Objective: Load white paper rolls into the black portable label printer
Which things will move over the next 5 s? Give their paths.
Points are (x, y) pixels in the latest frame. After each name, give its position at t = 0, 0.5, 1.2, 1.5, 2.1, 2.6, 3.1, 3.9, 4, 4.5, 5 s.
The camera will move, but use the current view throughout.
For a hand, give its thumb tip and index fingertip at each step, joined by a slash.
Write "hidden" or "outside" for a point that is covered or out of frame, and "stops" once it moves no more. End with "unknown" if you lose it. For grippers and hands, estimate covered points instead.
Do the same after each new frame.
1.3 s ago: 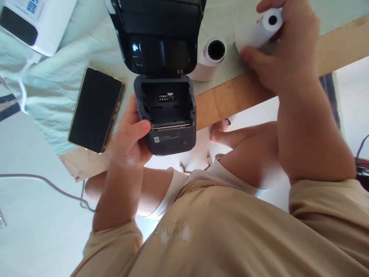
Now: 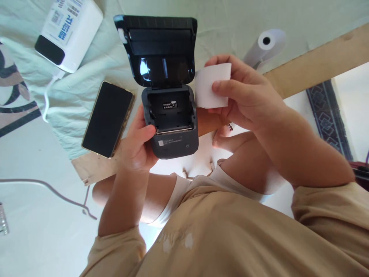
black portable label printer: (170, 105) (170, 104) (169, 98) (170, 102) (167, 104) (171, 103) (171, 103) (170, 119) (171, 118) (174, 118) (168, 114)
white paper roll with wide black core: (213, 85) (222, 82) (182, 107) (173, 108) (171, 122) (176, 124) (177, 125) (182, 148) (182, 148) (183, 147) (176, 141)
left hand: (153, 118)/(157, 100) (156, 120)/(158, 97) (159, 121)/(158, 101) (159, 123)/(156, 101) (176, 130)/(149, 92) (181, 138)/(143, 89) (177, 138)/(142, 90) (161, 134)/(151, 96) (164, 136)/(153, 97) (143, 113)/(159, 103) (140, 106)/(151, 104)
right hand: (205, 86)/(207, 68) (207, 88)/(206, 43) (198, 110)/(154, 91) (185, 108)/(174, 110) (178, 148)/(177, 139) (177, 136)/(178, 106) (193, 32)/(167, 61) (181, 139)/(159, 91) (181, 139)/(162, 88) (180, 128)/(166, 89) (182, 142)/(159, 87)

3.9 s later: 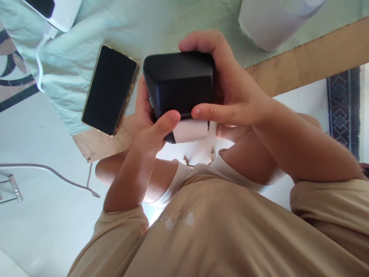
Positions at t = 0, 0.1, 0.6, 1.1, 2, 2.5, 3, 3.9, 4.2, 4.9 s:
black portable label printer: (180, 92) (181, 92) (184, 92) (177, 87) (183, 72) (184, 75) (174, 73) stops
white paper roll with wide black core: (190, 129) (190, 129) (192, 127) (183, 122) (188, 94) (194, 104) (269, 17) (220, 50) stops
white paper roll with narrow core: (291, 15) (291, 15) (291, 15) (291, 15) (291, 15) (291, 15) (291, 15) (291, 15) (294, 3) outside
left hand: (169, 109)/(158, 66) (172, 112)/(160, 67) (149, 80)/(168, 73) (144, 77)/(157, 76) (164, 91)/(172, 77) (171, 94)/(172, 72) (144, 83)/(155, 82) (146, 79)/(160, 84) (148, 82)/(163, 80) (151, 84)/(163, 81)
right hand: (192, 115)/(170, 55) (192, 115)/(173, 51) (193, 101)/(178, 53) (194, 119)/(170, 49) (196, 81)/(185, 62) (204, 108)/(187, 84) (247, 24)/(232, 20) (313, 21)/outside (279, 46)/outside outside

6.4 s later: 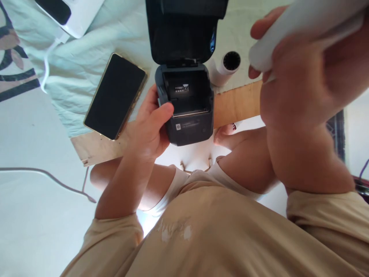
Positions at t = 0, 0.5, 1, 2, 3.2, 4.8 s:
black portable label printer: (184, 85) (181, 100) (182, 100) (184, 88) (191, 91) (190, 105)
white paper roll with narrow core: hidden (187, 84) (187, 87) (189, 109) (194, 117) (192, 141)
left hand: (170, 96)/(171, 85) (175, 105)/(170, 84) (178, 106)/(176, 88) (183, 111)/(175, 86) (192, 129)/(171, 82) (173, 120)/(170, 81)
right hand: (263, 24)/(254, 24) (199, 93)/(183, 72) (208, 94)/(190, 91) (192, 127)/(186, 133) (216, 83)/(197, 49) (198, 128)/(193, 72)

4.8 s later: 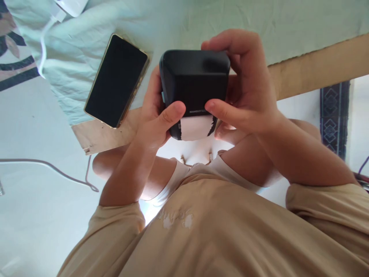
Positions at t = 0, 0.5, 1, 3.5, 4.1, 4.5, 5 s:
black portable label printer: (194, 89) (194, 91) (190, 86) (195, 65) (187, 62) (189, 64) (184, 65)
white paper roll with wide black core: (243, 36) (243, 36) (243, 36) (243, 36) (243, 36) (232, 49) (249, 57)
white paper roll with narrow core: (196, 127) (196, 128) (189, 125) (316, 8) (296, 6) stops
left hand: (177, 103)/(174, 64) (174, 103)/(176, 64) (153, 64)/(176, 62) (170, 71)/(180, 57) (159, 66)/(174, 63) (159, 71)/(175, 58) (154, 70)/(173, 66)
right hand: (203, 112)/(199, 53) (201, 113)/(192, 59) (207, 112)/(199, 57) (272, 32)/(306, 12) (255, 62)/outside (226, 72)/(215, 38) (234, 53)/(229, 40)

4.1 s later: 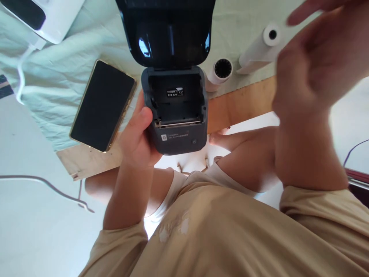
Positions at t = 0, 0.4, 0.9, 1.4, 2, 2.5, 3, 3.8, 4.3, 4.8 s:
black portable label printer: (175, 91) (176, 92) (172, 94) (181, 94) (179, 94) (181, 95) (178, 93) (175, 106) (177, 112) (178, 111)
white paper roll with wide black core: (219, 75) (216, 76) (230, 87) (215, 92) (182, 104) (183, 120) (185, 122) (186, 137) (187, 146) (186, 134)
left hand: (146, 99)/(163, 90) (147, 103)/(163, 86) (142, 102)/(161, 94) (160, 112)/(165, 95) (158, 116)/(162, 90) (167, 125)/(165, 88) (186, 133)/(160, 88) (179, 129)/(151, 83) (165, 125)/(155, 86) unknown
right hand: (240, 84)/(251, 24) (214, 91)/(200, 62) (219, 82)/(213, 66) (213, 115)/(200, 62) (194, 104)/(189, 110) (184, 141)/(187, 140) (188, 126)/(186, 109) (194, 123)/(184, 95) (195, 138)/(178, 73) (194, 132)/(179, 68)

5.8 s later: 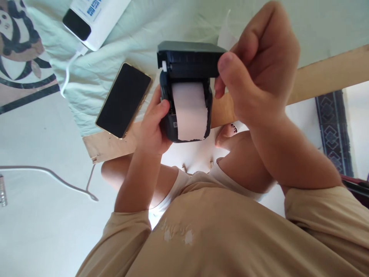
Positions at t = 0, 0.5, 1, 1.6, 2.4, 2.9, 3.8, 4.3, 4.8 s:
black portable label printer: (187, 88) (187, 87) (180, 86) (182, 85) stops
white paper roll with wide black core: (190, 103) (195, 109) (266, 59) (220, 76) (223, 79) (223, 79) (223, 79) (223, 79) hidden
white paper roll with narrow core: (225, 34) (225, 34) (225, 34) (225, 34) (255, 44) (259, 43) (269, 40) (271, 40) (210, 87)
left hand: (161, 93)/(172, 90) (177, 102)/(180, 85) (158, 93)/(169, 92) (155, 90)/(174, 89) (159, 92)/(172, 81) (157, 92)/(171, 89) (163, 95)/(174, 84) (160, 95)/(171, 89) (171, 98)/(174, 86)
right hand: (219, 53)/(238, 65) (201, 108)/(196, 100) (253, 62)/(246, 62) (215, 94)/(211, 72) (244, 73)/(244, 25) unknown

